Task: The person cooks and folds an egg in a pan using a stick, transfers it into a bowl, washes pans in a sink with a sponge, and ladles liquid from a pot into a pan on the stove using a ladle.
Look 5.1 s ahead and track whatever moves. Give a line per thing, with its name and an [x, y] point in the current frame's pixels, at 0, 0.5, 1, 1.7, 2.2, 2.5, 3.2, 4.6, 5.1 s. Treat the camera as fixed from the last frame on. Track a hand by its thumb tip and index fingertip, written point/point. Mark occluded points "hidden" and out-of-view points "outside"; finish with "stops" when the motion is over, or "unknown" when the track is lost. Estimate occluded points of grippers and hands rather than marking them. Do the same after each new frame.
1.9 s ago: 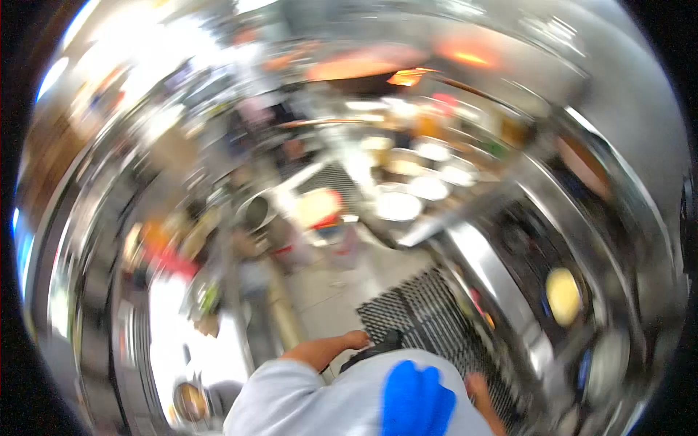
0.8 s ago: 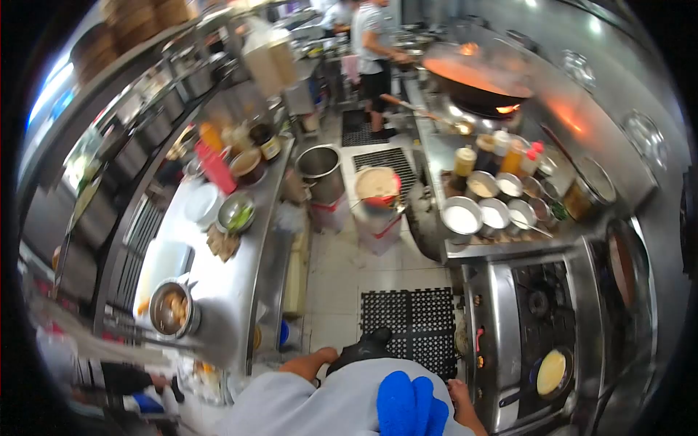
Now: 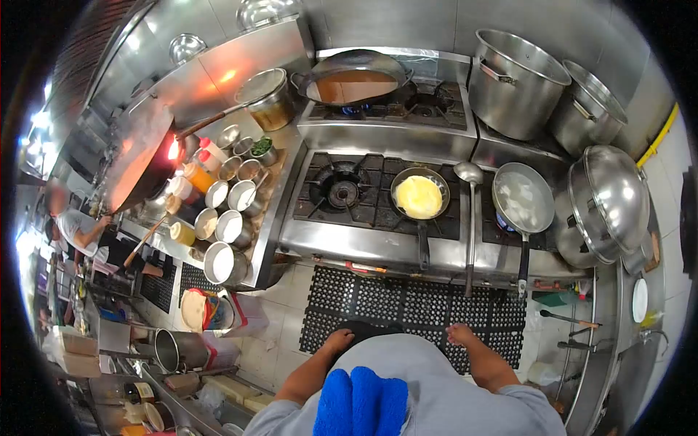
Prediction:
left hand: [351, 333]/[350, 332] [353, 331]/[356, 330] [339, 329]/[338, 335] [535, 345]/[562, 311] [395, 290]/[413, 277] [384, 329]/[389, 327] [353, 342]/[349, 343] [343, 329]/[342, 332] [348, 330]/[347, 330]
right hand: [446, 329]/[447, 334] [422, 336]/[425, 341] [395, 309]/[397, 312] [454, 320]/[453, 322] [446, 319]/[445, 322] [431, 311]/[432, 315] [419, 304]/[421, 309] [432, 331]/[436, 335] [434, 331]/[438, 335]

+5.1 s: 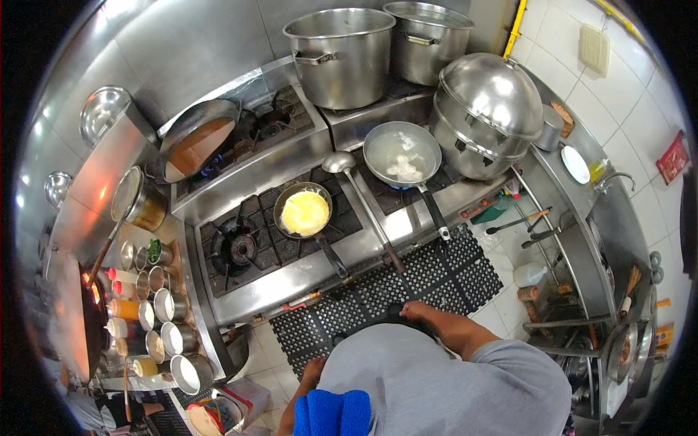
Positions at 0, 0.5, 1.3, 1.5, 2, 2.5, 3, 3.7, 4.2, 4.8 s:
left hand: [325, 361]/[325, 362] [327, 368]/[327, 363] [323, 362]/[323, 362] [324, 364]/[323, 363] [323, 363]/[324, 363] [327, 365]/[327, 362] [325, 362]/[324, 366] [326, 366]/[325, 366] [324, 329]/[329, 329] [337, 259]/[342, 262]
right hand: [399, 315]/[405, 315] [396, 314]/[405, 317] [397, 317]/[404, 318] [396, 315]/[404, 317] [395, 317]/[403, 317] [394, 315]/[402, 316] [396, 314]/[404, 317] [330, 254]/[334, 261] [348, 264]/[344, 278] [437, 303]/[437, 309]

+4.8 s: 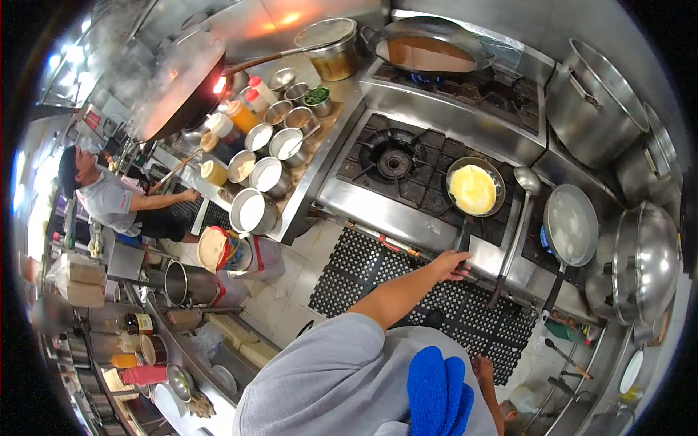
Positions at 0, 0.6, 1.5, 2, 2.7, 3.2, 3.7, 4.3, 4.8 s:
small black frying pan: [476, 187] [477, 189] [488, 200] [491, 193] [497, 204] [507, 222] [494, 212] [494, 206] [478, 191]
yellow omelette: [472, 190] [477, 193] [489, 203] [489, 195] [496, 208] [505, 225] [490, 214] [491, 207] [477, 193]
left hand: [469, 254]/[467, 258] [470, 248]/[469, 254] [458, 271]/[447, 278] [453, 254]/[443, 258] [466, 265]/[458, 271] [449, 316]/[442, 314] [370, 313]/[362, 311] [350, 310]/[352, 308] [342, 309]/[337, 313]
right hand: [479, 354]/[474, 357] [466, 337]/[464, 341] [466, 326]/[466, 324] [451, 336]/[449, 335] [469, 297]/[460, 297] [494, 273]/[488, 280] [483, 268]/[478, 271] [481, 259]/[476, 263] [468, 241]/[465, 245]

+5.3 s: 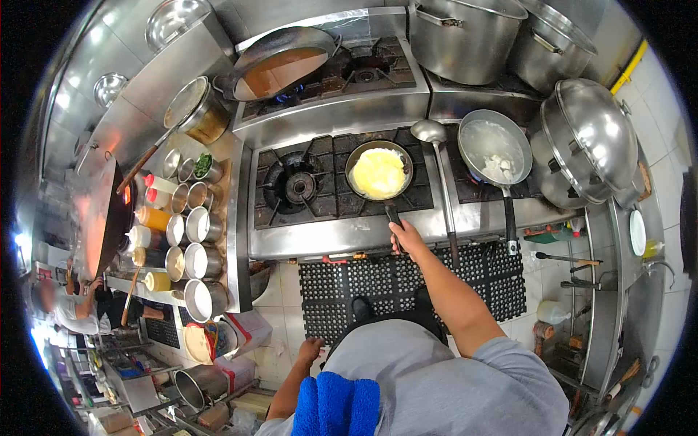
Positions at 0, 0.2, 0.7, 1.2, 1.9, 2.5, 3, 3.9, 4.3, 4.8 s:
right hand: [390, 223]/[392, 230] [390, 226]/[395, 231] [390, 228]/[394, 234] [390, 229]/[398, 232] [400, 238]/[402, 242] [408, 239]/[417, 234] [406, 232]/[412, 230] [388, 225]/[393, 230] [388, 218]/[385, 228] [401, 242]/[393, 251]

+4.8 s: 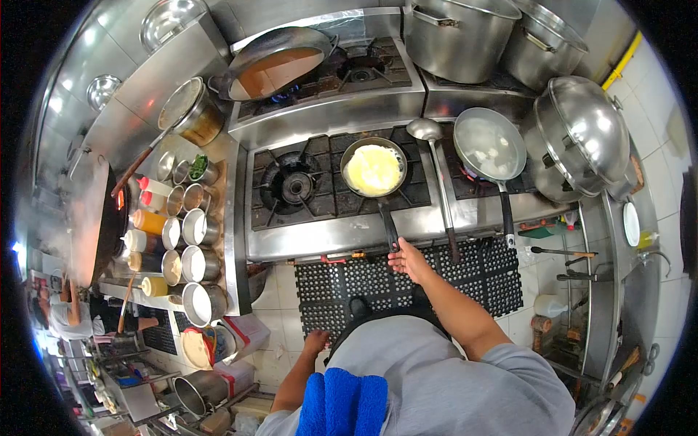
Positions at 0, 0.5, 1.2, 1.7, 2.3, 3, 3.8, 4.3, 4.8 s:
left hand: [328, 333]/[326, 337] [331, 333]/[330, 336] [335, 336]/[331, 336] [313, 355]/[314, 361] outside unknown
right hand: [401, 239]/[393, 248] [419, 298]/[425, 301] [416, 295]/[421, 300] [386, 298]/[390, 296] [360, 323]/[365, 320] [331, 347]/[336, 342] [304, 407]/[285, 402] [351, 212]/[349, 208] [392, 127]/[393, 125]

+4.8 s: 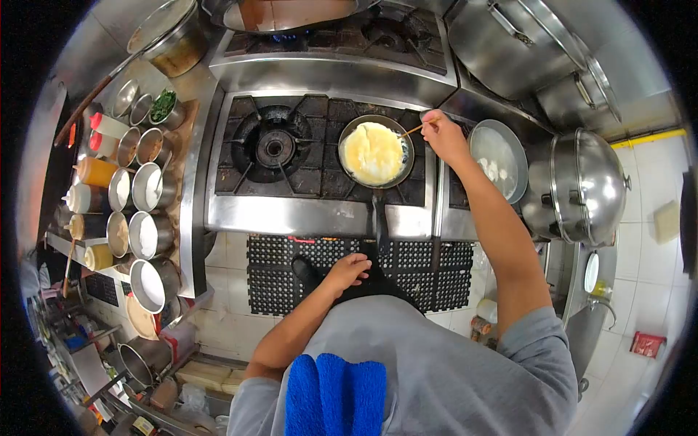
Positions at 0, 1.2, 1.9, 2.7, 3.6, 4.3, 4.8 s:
thin wooden stick: [416, 129] [422, 151] [424, 163] [422, 167] [411, 179] [403, 183] [403, 185]
left hand: [369, 265]/[367, 262] [376, 238]/[378, 239] stops
right hand: [426, 124]/[426, 122] [439, 141]/[436, 142] [441, 152]/[438, 154] [439, 159]/[435, 160] [434, 172]/[430, 173] [426, 182]/[421, 181] [423, 185]/[418, 184]

